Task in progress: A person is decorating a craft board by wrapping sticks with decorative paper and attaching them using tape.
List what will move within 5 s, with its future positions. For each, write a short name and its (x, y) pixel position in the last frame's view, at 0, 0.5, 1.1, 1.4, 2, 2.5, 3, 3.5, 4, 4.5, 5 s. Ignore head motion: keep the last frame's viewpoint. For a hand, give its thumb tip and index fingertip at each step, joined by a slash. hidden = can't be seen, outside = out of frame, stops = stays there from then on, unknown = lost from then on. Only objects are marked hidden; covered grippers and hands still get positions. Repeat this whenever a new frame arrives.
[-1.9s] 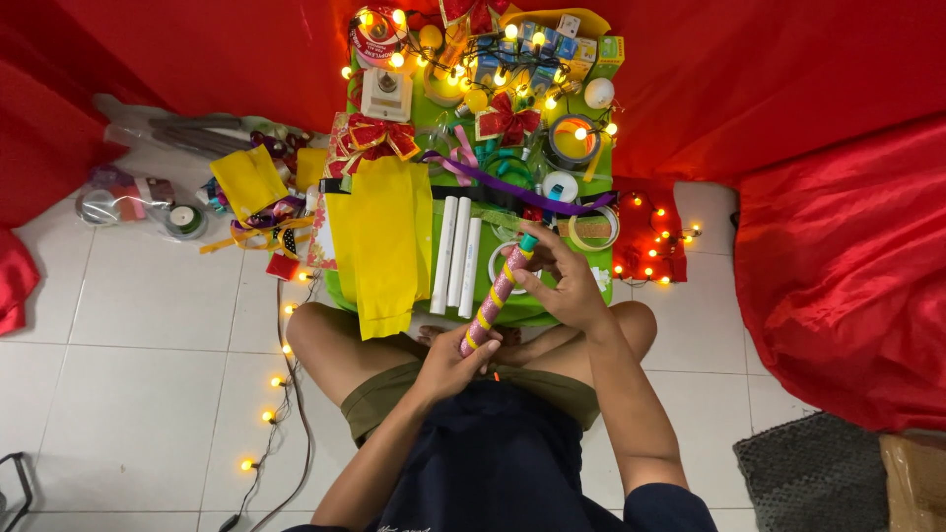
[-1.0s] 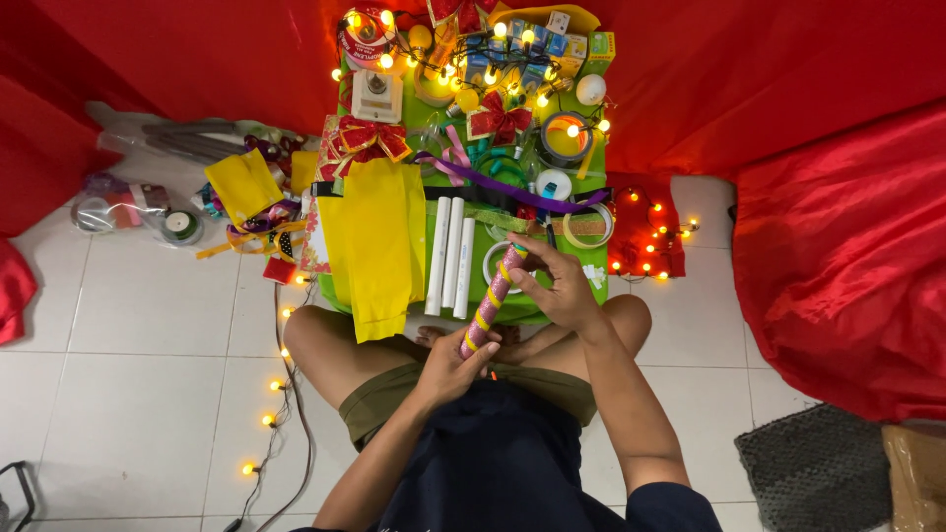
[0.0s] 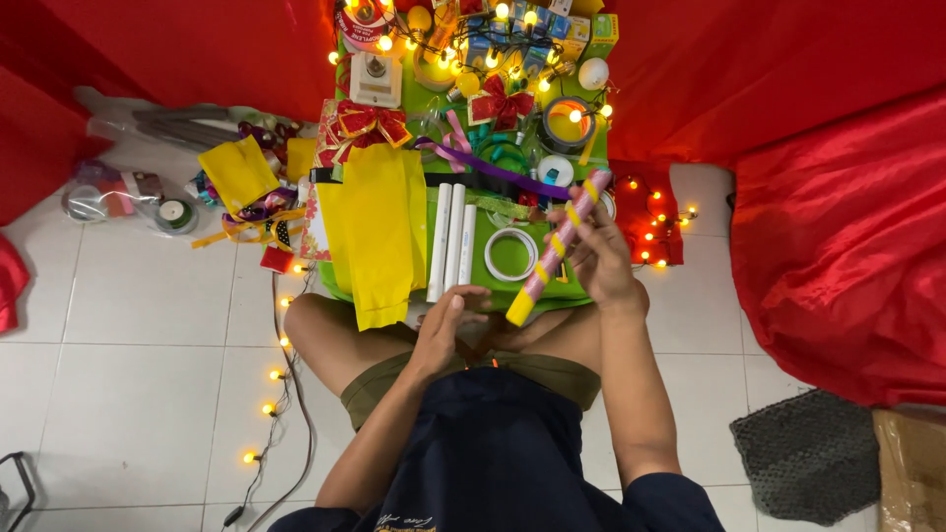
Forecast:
pink tube with yellow spiral ribbon: (559, 247) (475, 280) (443, 291) (443, 289) (475, 304) (481, 308) stops
clear candle-shaped light bulb: hidden hidden hidden hidden (513, 209) (520, 229) (517, 236) stops
left hand: (456, 294)/(484, 288) (485, 298)/(487, 270) (457, 313)/(461, 294) (457, 310)/(462, 293) (474, 324)/(486, 316) (480, 332)/(493, 326) stops
right hand: (582, 224)/(575, 189) (478, 277)/(470, 234) (529, 157)/(547, 149) (526, 154)/(544, 144) (517, 217)/(522, 168) (507, 249)/(525, 192) (534, 226)/(518, 189) (517, 231)/(522, 195) (518, 231)/(513, 193) (523, 232)/(519, 196) (526, 230)/(513, 195)

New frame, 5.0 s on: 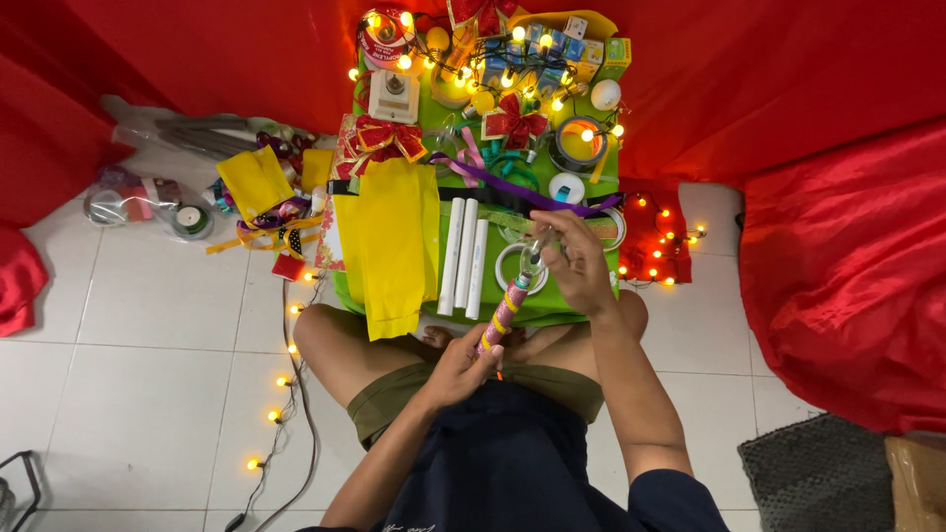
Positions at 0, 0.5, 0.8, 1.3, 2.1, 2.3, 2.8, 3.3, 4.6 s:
pink tube with yellow spiral ribbon: (498, 325) (497, 324) (497, 323) (498, 326) (499, 321) (493, 302) (546, 276) (554, 298) (465, 266)
clear candle-shaped light bulb: (535, 251) (533, 251) (534, 250) (539, 252) (539, 247) (521, 218) (570, 194) (534, 206) (399, 179)
left hand: (497, 348)/(507, 332) (496, 345)/(505, 331) (497, 344)/(505, 328) (500, 347)/(506, 332) (501, 343)/(509, 325) (499, 319)/(507, 310) (550, 305)/(541, 303) (556, 267)/(550, 251) (459, 264)/(456, 233)
right hand: (544, 244)/(532, 211) (541, 246)/(534, 213) (547, 250)/(536, 214) (543, 254)/(541, 219) (568, 252)/(547, 205) (505, 296)/(507, 261) (538, 282)/(535, 269) (543, 299)/(549, 280) (488, 316)/(483, 298)

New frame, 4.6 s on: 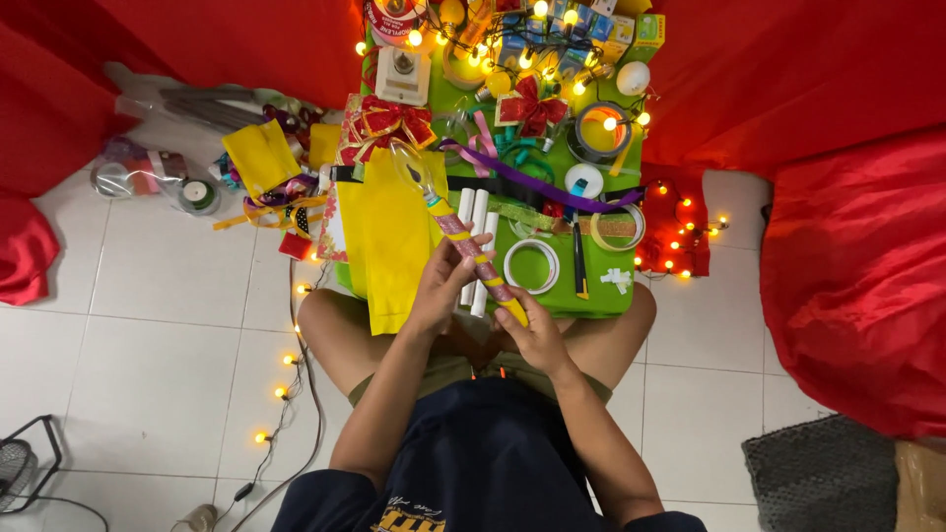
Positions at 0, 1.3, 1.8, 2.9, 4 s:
pink tube with yellow spiral ribbon: (477, 262) (467, 267) (455, 260) (468, 264) (442, 250)
clear candle-shaped light bulb: (412, 168) (403, 169) (392, 165) (408, 168) (369, 155)
left hand: (471, 261)/(470, 226) (461, 269)/(467, 233) (444, 268)/(461, 243) (466, 262)/(467, 228) (432, 243)/(437, 207)
right hand: (499, 313)/(495, 294) (504, 309)/(485, 293) (498, 303)/(478, 289) (503, 307)/(497, 288) (486, 293)/(465, 288)

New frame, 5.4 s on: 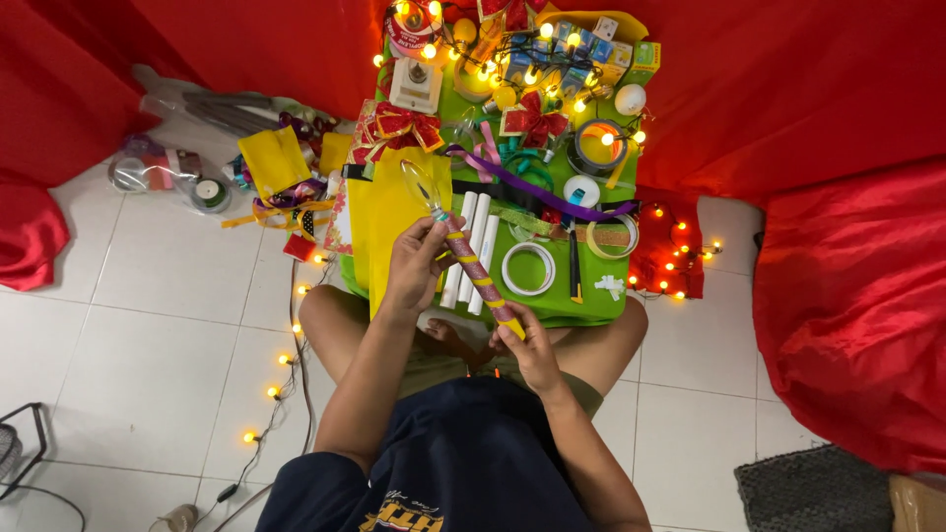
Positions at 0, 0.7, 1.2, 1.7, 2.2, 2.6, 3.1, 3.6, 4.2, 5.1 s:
pink tube with yellow spiral ribbon: (479, 275) (478, 261) (518, 309) (482, 291) (449, 260) (449, 263) (449, 261) (443, 250) (393, 229) (369, 235)
clear candle-shaped light bulb: (421, 185) (462, 155) (567, 254) (480, 175) (411, 154) (404, 165) (415, 157) (418, 144) (353, 127) (342, 132)
left hand: (440, 226)/(447, 218) (483, 258)/(492, 233) (517, 333)/(526, 307) (482, 279)/(497, 270) (422, 249)/(454, 221) (435, 252)/(447, 228) (435, 247)/(440, 226) (433, 231)/(439, 216) (381, 206)/(385, 195) (366, 212)/(367, 201)
right hand: (503, 328)/(501, 304) (489, 326)/(492, 290) (573, 268)/(586, 226) (528, 293)/(523, 267) (485, 320)/(470, 305) (483, 319)/(471, 305) (481, 315)/(463, 302) (523, 296)/(520, 286) (495, 232)/(497, 221) (452, 310)/(445, 289)

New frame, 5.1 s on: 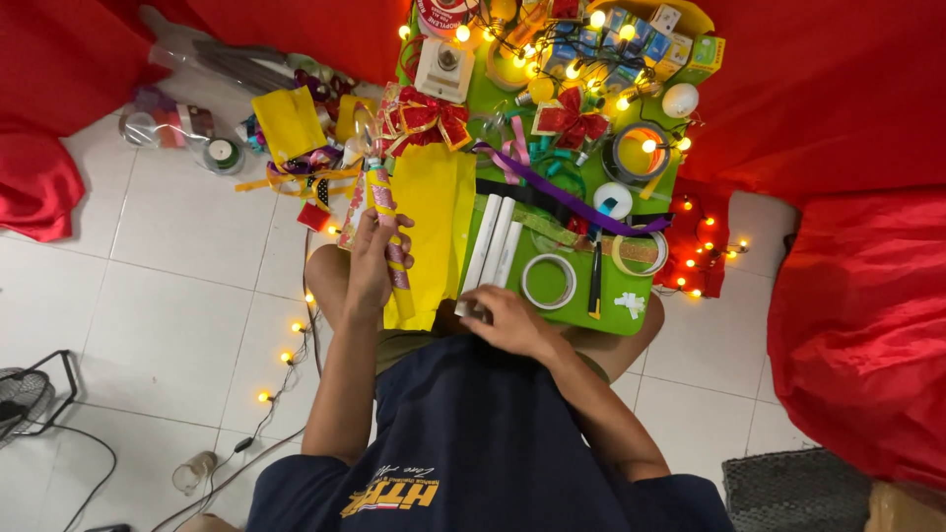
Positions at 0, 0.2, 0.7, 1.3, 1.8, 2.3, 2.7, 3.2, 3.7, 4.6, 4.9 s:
pink tube with yellow spiral ribbon: (390, 241) (401, 241) (434, 242) (432, 240) (432, 240) (490, 262) (486, 275) (488, 283) (413, 236) (317, 204) (313, 206)
clear candle-shaped light bulb: (368, 133) (388, 133) (430, 137) (425, 133) (421, 131) (493, 140) (515, 178) (523, 189) (375, 127) (214, 98) (207, 101)
long thin translucent ribbon strip: hidden hidden hidden hidden (561, 232) (524, 258) (521, 270) (516, 275) (485, 273) (449, 233) (447, 229)
left hand: (389, 219)/(390, 205) (410, 225)/(403, 210) (447, 230)/(442, 213) (443, 227)/(438, 212) (448, 229)/(441, 210) (517, 251)/(504, 228) (521, 284)/(501, 246) (523, 295)/(503, 254) (454, 235)/(420, 216) (336, 178)/(307, 174) (328, 176)/(301, 172)
right hand: (469, 321)/(464, 299) (475, 323)/(470, 302) (531, 279)/(536, 266) (510, 265)/(522, 253) (567, 245)/(555, 237) (542, 279)/(536, 274) (533, 273)/(519, 261) (523, 271)/(521, 262) (510, 311)/(504, 299) (579, 258)/(531, 270) (575, 258)/(532, 266)

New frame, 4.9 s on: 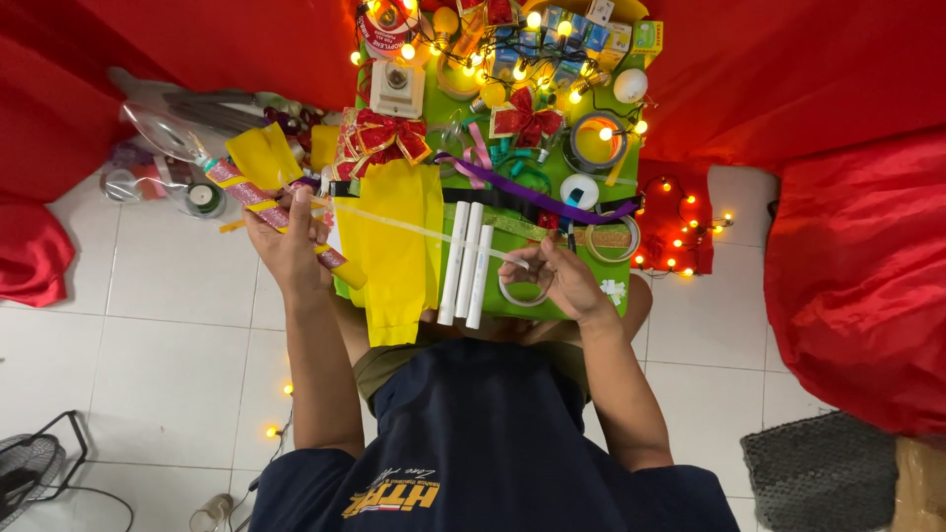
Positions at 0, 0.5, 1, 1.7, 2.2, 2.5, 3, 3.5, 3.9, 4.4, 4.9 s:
pink tube with yellow spiral ribbon: (285, 223) (321, 215) (488, 203) (413, 236) (415, 243) (423, 249) (462, 266) (456, 275) (474, 289) (466, 283) (460, 264)
clear candle-shaped light bulb: (167, 134) (229, 115) (520, 119) (423, 140) (410, 147) (418, 151) (459, 148) (463, 168) (489, 192) (465, 173) (439, 151)
long thin translucent ribbon strip: (418, 229) (447, 225) (522, 220) hidden hidden hidden hidden hidden hidden hidden hidden
thin pale ribbon strip: hidden hidden hidden hidden hidden (643, 164) (506, 262) (491, 260) (511, 246) (517, 250) (543, 254)
left hand: (296, 192)/(269, 192) (350, 190)/(314, 187) (517, 218)/(498, 192) (440, 243)/(433, 223) (442, 246)/(434, 229) (450, 247)/(442, 230) (497, 264)/(484, 245) (494, 272)/(481, 260) (511, 286)/(499, 273) (490, 276)/(487, 265) (460, 254)/(466, 228)
right hand: (549, 241)/(509, 256) (532, 259)/(524, 256) (539, 230)/(530, 219) (609, 180)/(620, 170) (608, 181)/(608, 179) (646, 181)/(649, 179) (508, 274)/(510, 272) (500, 265)/(488, 256) (509, 253)/(502, 248) (525, 252)/(517, 250) (568, 245)/(559, 239)

